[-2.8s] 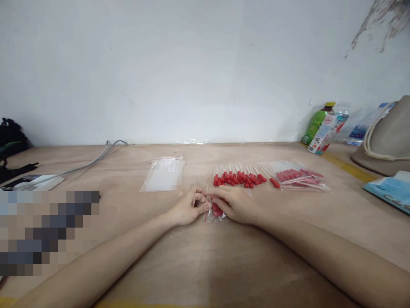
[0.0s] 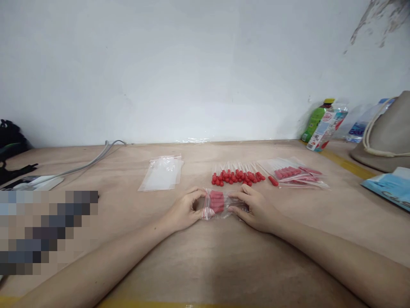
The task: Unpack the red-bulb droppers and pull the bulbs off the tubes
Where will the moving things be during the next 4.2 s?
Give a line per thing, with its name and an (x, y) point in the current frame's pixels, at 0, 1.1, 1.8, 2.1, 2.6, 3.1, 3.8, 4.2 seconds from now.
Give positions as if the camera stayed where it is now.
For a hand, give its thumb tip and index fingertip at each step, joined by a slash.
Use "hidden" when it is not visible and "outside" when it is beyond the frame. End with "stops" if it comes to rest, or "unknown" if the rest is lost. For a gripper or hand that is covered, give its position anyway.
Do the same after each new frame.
bunch of red-bulb droppers: (219, 207) (217, 200) (210, 197) (180, 175) (203, 171) (207, 175) (204, 176) (203, 176)
left hand: (213, 211)/(212, 201) (211, 208)/(215, 204) (206, 200)/(214, 193) (171, 166)/(176, 168) (202, 175)/(207, 173) (211, 183)/(210, 169) (206, 177)/(203, 175) (200, 175)/(197, 178)

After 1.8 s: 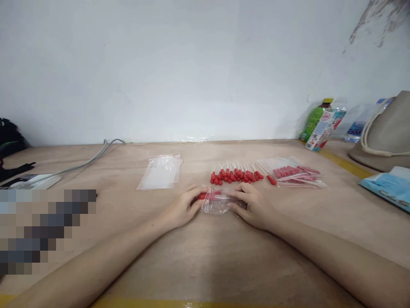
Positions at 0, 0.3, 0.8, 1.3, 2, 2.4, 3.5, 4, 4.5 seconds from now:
bunch of red-bulb droppers: (209, 196) (179, 174) (202, 170) (206, 174) (203, 175) stops
pair of red-bulb droppers: hidden (221, 193) (221, 193) (221, 193) (221, 193) (221, 193) (215, 196) (210, 196) (168, 157)
left hand: (205, 199)/(212, 191) (170, 165)/(175, 167) (201, 174)/(206, 172) (209, 182)/(208, 168) (205, 176)/(202, 174) (198, 174)/(195, 177) (213, 206)/(216, 195) (207, 200)/(208, 196) (163, 159)/(164, 153)
right hand: (231, 204)/(224, 195) (232, 204)/(226, 195) (233, 205)/(226, 195) (232, 204)/(226, 195) (232, 204)/(226, 195) (232, 205)/(225, 195) (231, 214)/(221, 202) stops

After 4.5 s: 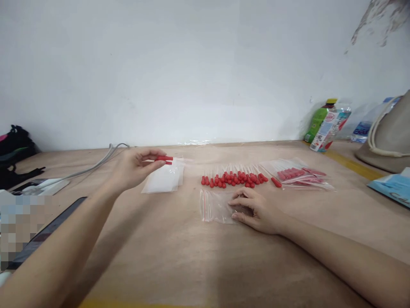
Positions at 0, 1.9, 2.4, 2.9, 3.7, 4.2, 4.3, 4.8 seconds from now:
clear zip bag: (221, 207) (203, 216) (170, 179) (161, 179) stops
clear zip bag: (295, 174) (292, 173) (291, 172) (291, 173) (219, 212) (214, 216) (208, 214) (202, 215)
left hand: (167, 162)/(168, 157) (188, 185)/(188, 168) (166, 160)/(168, 156) (174, 184)/(172, 173) (196, 184)/(203, 178) (203, 225)/(219, 207) (203, 219)/(214, 207) (214, 206)/(224, 205)
right hand: (235, 216)/(228, 206) (289, 168)/(291, 166) (293, 166)/(300, 172) (290, 167)/(304, 173) (235, 214)/(221, 213) (239, 197)/(245, 203) (236, 203)/(240, 207) (228, 213)/(224, 215)

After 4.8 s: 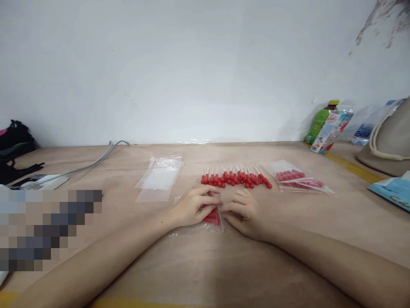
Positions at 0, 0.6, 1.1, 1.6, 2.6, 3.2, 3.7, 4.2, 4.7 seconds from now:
clear zip bag: (202, 215) (202, 217) (201, 220) (226, 223) (229, 221) (224, 212) stops
bunch of red-bulb droppers: hidden hidden hidden (219, 211) (212, 207) (168, 159) (197, 176) (200, 176) (200, 176)
left hand: (213, 205)/(223, 205) (219, 212)/(217, 213) (205, 198)/(211, 204) (210, 197)/(208, 201) (212, 212)/(215, 207) (166, 160)/(164, 157) (202, 185)/(198, 169) (197, 187)/(198, 180) (212, 217)/(221, 208)
right hand: (228, 213)/(223, 215) (227, 212)/(224, 218) (232, 208)/(231, 211) (228, 216)/(229, 202) (229, 218)/(228, 211) (230, 215)/(227, 208) (229, 216)/(227, 208) (230, 215)/(226, 210) (232, 218)/(232, 209)

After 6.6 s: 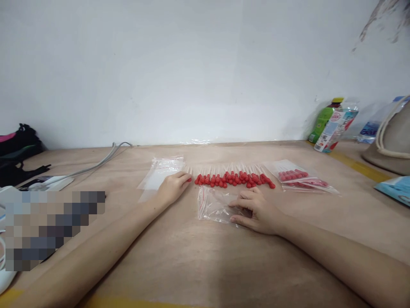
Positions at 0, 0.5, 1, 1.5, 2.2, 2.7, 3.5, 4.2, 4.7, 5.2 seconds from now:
clear zip bag: (221, 206) (220, 207) (220, 214) (221, 211) (216, 212) (207, 211) (163, 178) (156, 181) stops
clear zip bag of red-bulb droppers: (290, 171) (290, 171) (290, 171) (290, 171) (290, 171) (294, 161) (298, 149) (210, 226) (211, 231) (208, 229)
left hand: (188, 181)/(192, 180) (188, 187)/(198, 176) (207, 231)/(217, 202) (210, 220)/(204, 217) (198, 200)/(191, 200) (193, 193)/(189, 189) (178, 180)/(169, 170) (199, 189)/(202, 182) (218, 213)/(231, 204) (223, 214)/(228, 215)
right hand: (233, 220)/(229, 209) (233, 221)/(228, 209) (236, 230)/(225, 208) unknown

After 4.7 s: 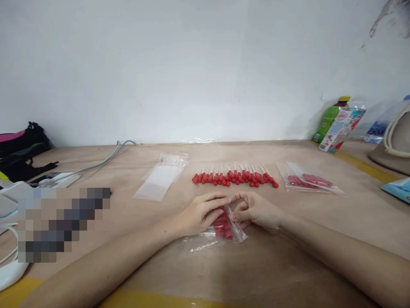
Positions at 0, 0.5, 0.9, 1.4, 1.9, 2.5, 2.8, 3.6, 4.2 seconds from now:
clear zip bag of red-bulb droppers: (215, 228) (212, 226) (210, 226) (210, 227) (210, 226) (210, 226) (211, 226) (210, 226) (206, 224)
left hand: (221, 211)/(234, 202) (226, 211)/(231, 212) (225, 212)/(230, 211) (225, 212)/(229, 213) (225, 212)/(231, 207) (224, 211)/(227, 208) (225, 211)/(232, 206) (224, 211)/(230, 209) (223, 212)/(220, 213)
right hand: (228, 218)/(230, 204) (231, 218)/(231, 202) (233, 219)/(231, 202) (233, 221)/(231, 203) (239, 229)/(231, 208) (237, 216)/(236, 217) (236, 213)/(237, 210) (236, 214)/(236, 218) (233, 212)/(234, 219)

